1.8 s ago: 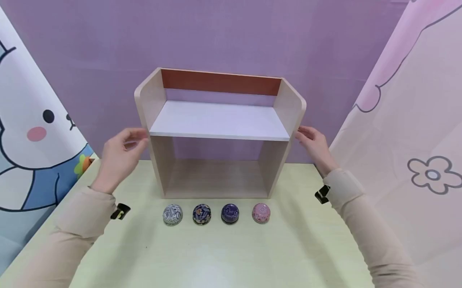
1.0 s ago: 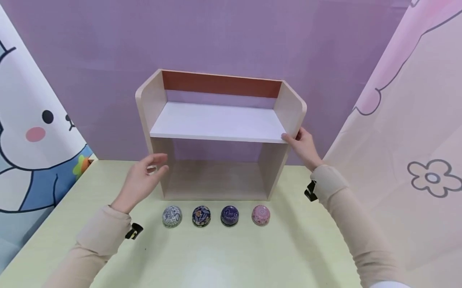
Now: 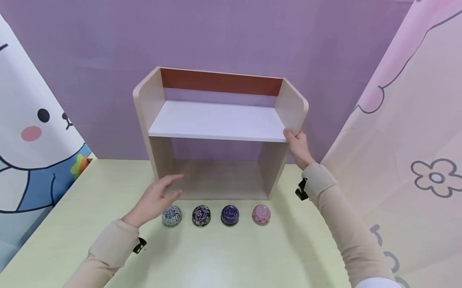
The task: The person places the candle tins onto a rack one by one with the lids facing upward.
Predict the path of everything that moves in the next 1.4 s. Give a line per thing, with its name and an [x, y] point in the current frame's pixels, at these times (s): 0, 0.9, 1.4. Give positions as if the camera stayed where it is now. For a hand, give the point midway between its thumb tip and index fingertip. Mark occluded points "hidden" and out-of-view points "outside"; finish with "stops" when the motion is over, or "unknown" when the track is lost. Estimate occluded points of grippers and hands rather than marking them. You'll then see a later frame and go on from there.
left hand: [181, 183] [181, 203] [181, 210]

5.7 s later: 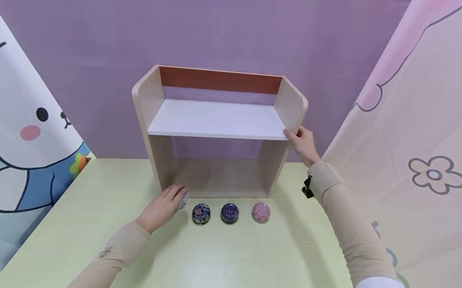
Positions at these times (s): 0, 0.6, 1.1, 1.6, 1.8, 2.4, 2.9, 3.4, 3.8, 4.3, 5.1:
silver-white patterned candle tin: [181, 200] [180, 202] [183, 199] [187, 200] [189, 199] [197, 186] [206, 179] [216, 174] [225, 168] [239, 157] [258, 131]
left hand: [180, 197] [180, 200] [184, 200] [189, 198] [192, 198] [199, 187] [208, 181] [218, 175] [227, 169] [240, 157] [261, 132]

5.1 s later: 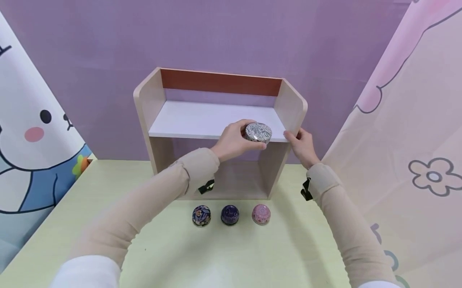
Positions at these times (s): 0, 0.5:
silver-white patterned candle tin: [258, 133] [265, 124]
left hand: [261, 134] [267, 125]

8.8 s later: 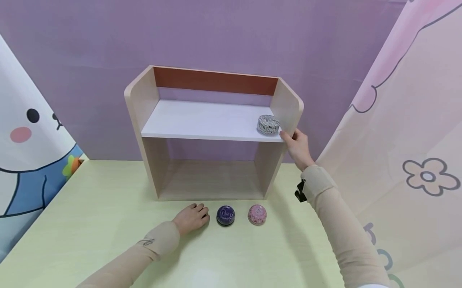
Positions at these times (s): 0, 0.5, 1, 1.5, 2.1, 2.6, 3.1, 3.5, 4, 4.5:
navy floral candle tin: hidden hidden [203, 211] [200, 204] [198, 196] [199, 193] [200, 197] [200, 198] [200, 199] [203, 195]
left hand: [200, 217] [200, 217] [201, 207] [197, 202] [200, 195] [203, 193] [203, 198] [201, 199] [204, 197] [207, 195]

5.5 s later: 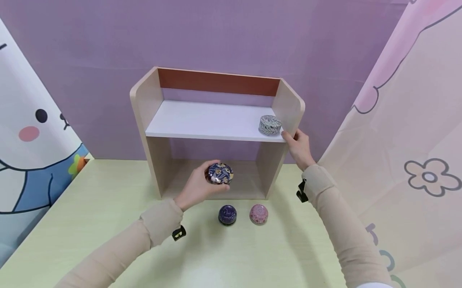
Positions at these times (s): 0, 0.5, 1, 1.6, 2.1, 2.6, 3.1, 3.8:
navy floral candle tin: [219, 174] [226, 157] [232, 144] [238, 128] [240, 120] [241, 120] [242, 119] hidden
left hand: [223, 174] [230, 156] [236, 143] [242, 127] [242, 119] stops

